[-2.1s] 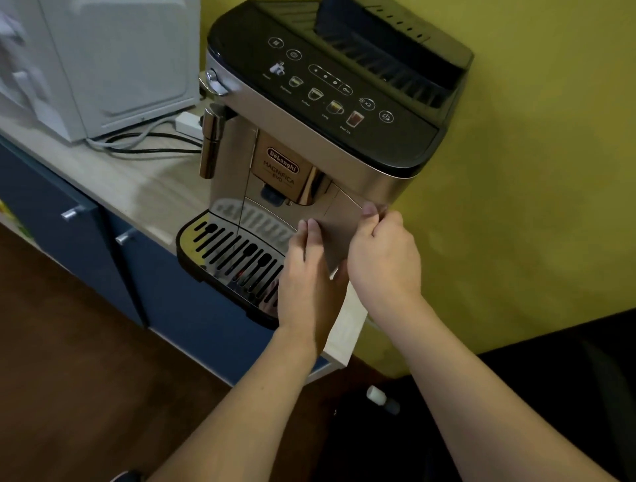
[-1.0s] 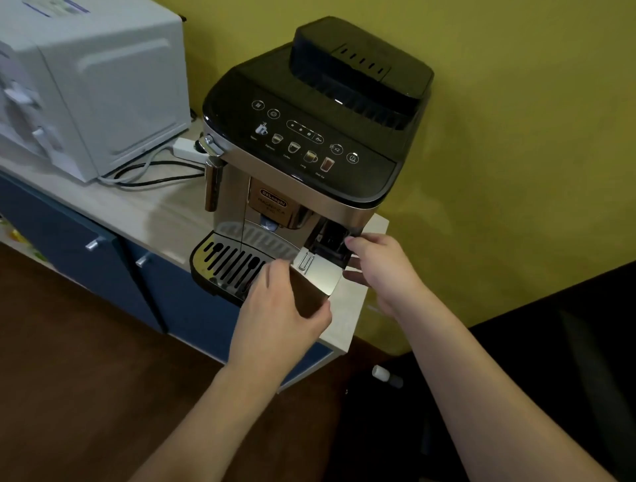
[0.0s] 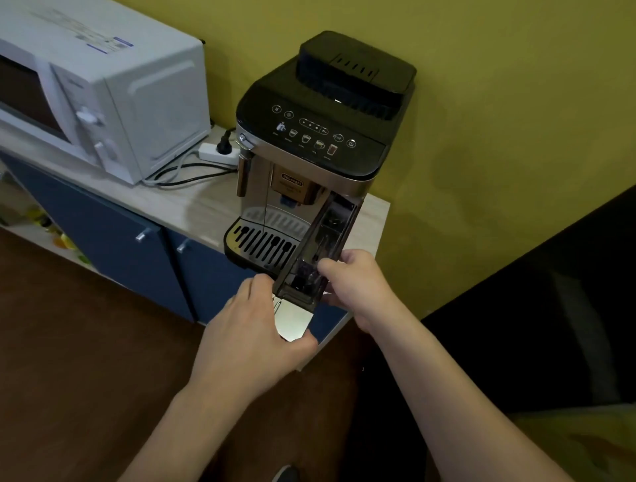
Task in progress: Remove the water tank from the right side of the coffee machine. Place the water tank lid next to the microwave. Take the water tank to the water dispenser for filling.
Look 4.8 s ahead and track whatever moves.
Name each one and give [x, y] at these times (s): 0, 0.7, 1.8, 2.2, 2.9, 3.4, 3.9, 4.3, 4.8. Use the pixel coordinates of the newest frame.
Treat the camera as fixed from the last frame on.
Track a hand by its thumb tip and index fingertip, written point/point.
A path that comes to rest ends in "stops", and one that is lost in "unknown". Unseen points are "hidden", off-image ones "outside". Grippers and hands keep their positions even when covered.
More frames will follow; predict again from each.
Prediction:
water tank with silver front: [311, 268] [396, 243] [357, 277] [357, 277] [357, 277] [357, 277] [357, 277] [375, 229] [368, 242]
clear plastic water tank lid: [320, 246] [415, 214] [400, 189] [495, 39] [161, 108] [214, 179] [197, 181] stops
left hand: [315, 328]/[284, 286] [414, 289]/[380, 256] [392, 205]/[387, 206] [482, 71]/[472, 82] [154, 119]/[143, 120] [193, 184]/[198, 189] [260, 241]/[255, 243] [399, 253]/[374, 234] [385, 256]/[364, 213]
right hand: [316, 263]/[320, 262] [406, 236]/[404, 232] [409, 194]/[410, 202] [520, 26]/[515, 34] [177, 112]/[187, 110] [214, 194]/[212, 189] [285, 275]/[281, 269] [415, 259]/[406, 218] [391, 240]/[369, 206]

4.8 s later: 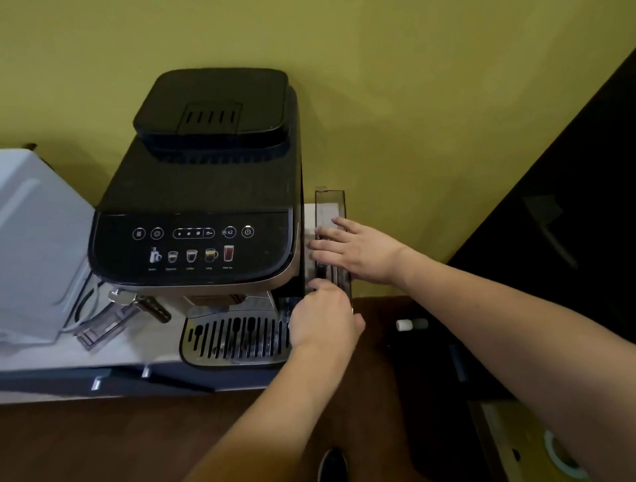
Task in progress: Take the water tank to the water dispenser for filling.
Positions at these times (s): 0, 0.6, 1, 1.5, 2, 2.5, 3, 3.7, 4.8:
water tank with silver front: [332, 268] [388, 365] [483, 471] outside outside [605, 479] [583, 468] [609, 469] outside
left hand: [351, 311]/[308, 272] [376, 475]/[349, 374] outside outside outside outside outside outside outside
right hand: [352, 271]/[312, 249] [417, 436]/[434, 353] outside outside outside outside outside outside outside

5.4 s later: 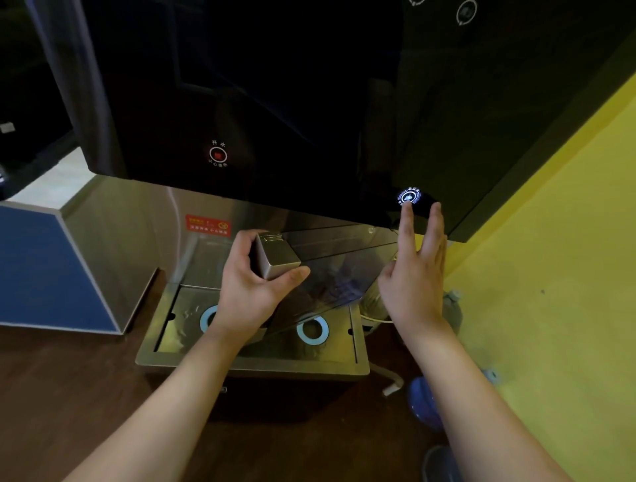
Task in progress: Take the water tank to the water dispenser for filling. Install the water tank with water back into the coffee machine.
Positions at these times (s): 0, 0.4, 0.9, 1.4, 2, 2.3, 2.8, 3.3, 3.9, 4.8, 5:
water tank with silver front: [326, 270] [327, 269] [328, 265] [325, 262] [327, 262] [328, 262] [317, 265] [231, 288] outside [13, 109] [35, 119]
left hand: [307, 271]/[277, 239] [309, 266]/[276, 240] [310, 263]/[277, 237] [309, 261]/[277, 230] [310, 260]/[277, 233] [311, 262]/[279, 232] [303, 265]/[274, 229] [198, 283]/[174, 243] outside outside [16, 131]/outside
right hand: [394, 262]/[411, 205] [396, 258]/[421, 202] [394, 258]/[421, 202] [392, 258]/[419, 202] [392, 255]/[424, 201] [393, 255]/[424, 201] [363, 270]/[376, 235] [244, 289]/[259, 237] outside [38, 102]/[12, 92] [56, 106]/[28, 96]

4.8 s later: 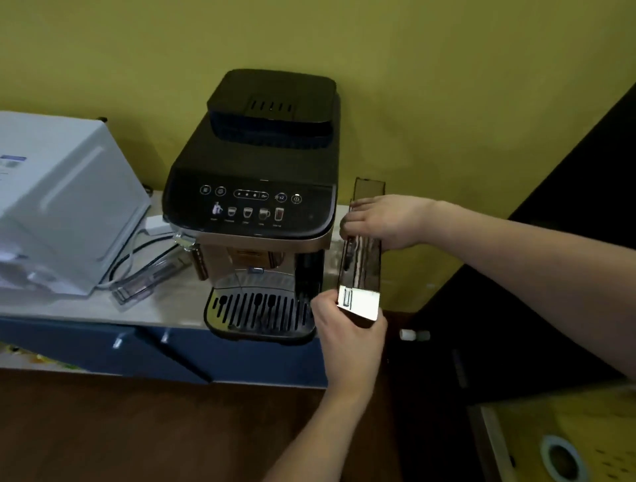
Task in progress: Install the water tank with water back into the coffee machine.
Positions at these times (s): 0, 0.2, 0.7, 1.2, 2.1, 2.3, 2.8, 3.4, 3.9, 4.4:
water tank with silver front: [362, 258] [353, 249] [333, 277] stops
clear plastic water tank lid: [151, 276] [151, 276] [151, 276] [169, 263] [113, 64] outside [426, 127] [344, 210] [342, 211] [338, 211]
left hand: [381, 311]/[345, 291] [370, 285]/[335, 271] [331, 317]/[301, 282] [121, 288]/[118, 271] [96, 171]/[64, 152] [129, 100]/[97, 66] [433, 188]/[386, 173] [359, 243]/[328, 233] [343, 253]/[325, 238] [339, 253]/[319, 231]
right hand: [377, 240]/[343, 230] [366, 227]/[330, 216] [383, 254]/[378, 230] [150, 289]/[145, 289] outside/[22, 106] outside [441, 118]/[440, 150] [358, 208]/[364, 219] [357, 213]/[363, 221] [352, 210]/[357, 217]

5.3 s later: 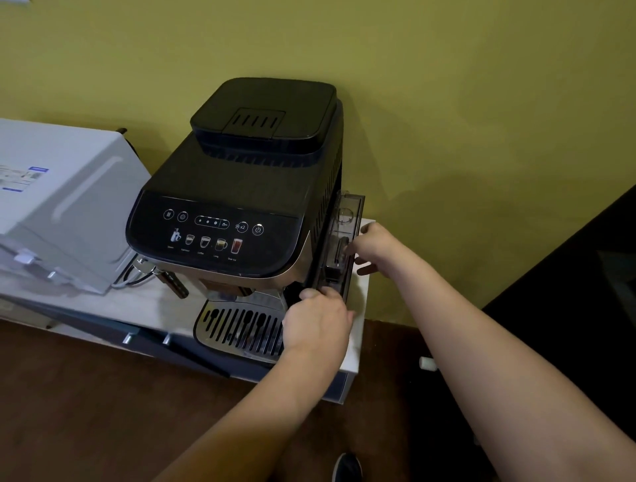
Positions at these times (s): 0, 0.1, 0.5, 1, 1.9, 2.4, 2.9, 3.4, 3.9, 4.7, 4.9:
water tank with silver front: [336, 268] [337, 268] [339, 267] [352, 290] [265, 449] [244, 455] [235, 414] [247, 386] [255, 387] [258, 391] [253, 383]
clear plastic water tank lid: [340, 246] [341, 245] [342, 243] [359, 269] [279, 407] [253, 422] [242, 377] [254, 358] [260, 360] [264, 365] [259, 358]
left hand: [348, 307]/[319, 285] [348, 306]/[321, 295] [346, 303]/[324, 286] [354, 358]/[334, 310] outside outside [240, 473]/[196, 446] [250, 446]/[206, 429] [261, 446]/[215, 426] [270, 443]/[222, 420] [261, 442]/[215, 420]
right hand: [350, 251]/[354, 245] [350, 248]/[350, 247] [349, 239]/[346, 242] [370, 267]/[364, 265] [305, 379]/[317, 364] [289, 378]/[283, 388] [269, 342]/[281, 337] [275, 327]/[298, 306] [281, 323]/[290, 313] [280, 331]/[290, 325] [277, 332]/[291, 318]

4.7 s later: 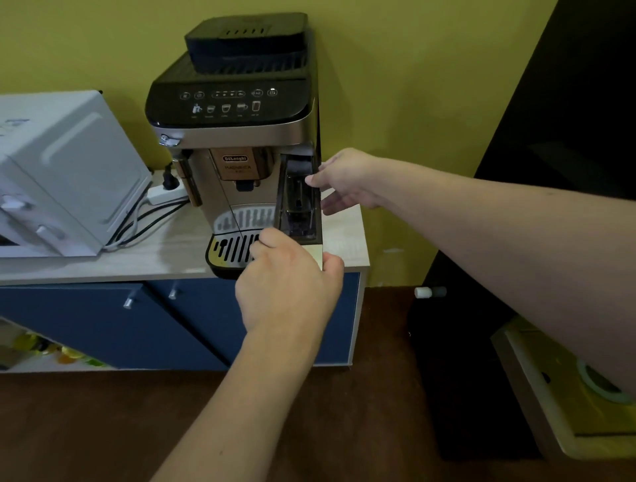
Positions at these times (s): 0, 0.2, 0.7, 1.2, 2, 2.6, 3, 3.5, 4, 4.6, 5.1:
water tank with silver front: [301, 217] [293, 218] [303, 221] [297, 221] [287, 244] [285, 255] [290, 240] [292, 241] [297, 229] stops
clear plastic water tank lid: [300, 199] [294, 198] [301, 202] [295, 203] [285, 202] [281, 198] [285, 189] [288, 188] [293, 180] stops
left hand: [323, 246]/[275, 243] [315, 249]/[267, 245] [330, 253]/[282, 245] [315, 253]/[268, 243] [314, 289]/[277, 240] [284, 278]/[285, 238] [282, 258]/[286, 218] [282, 252]/[290, 220] [293, 244]/[272, 198] [286, 234]/[282, 198] [286, 232]/[284, 197]
right hand: [306, 182]/[313, 177] [302, 185]/[311, 182] [309, 189]/[311, 190] [306, 189]/[312, 184] [297, 207]/[308, 204] [292, 262]/[309, 221] [301, 262]/[311, 210] [293, 258]/[312, 201] [296, 226]/[313, 182] [303, 219]/[305, 181] [301, 221]/[302, 181]

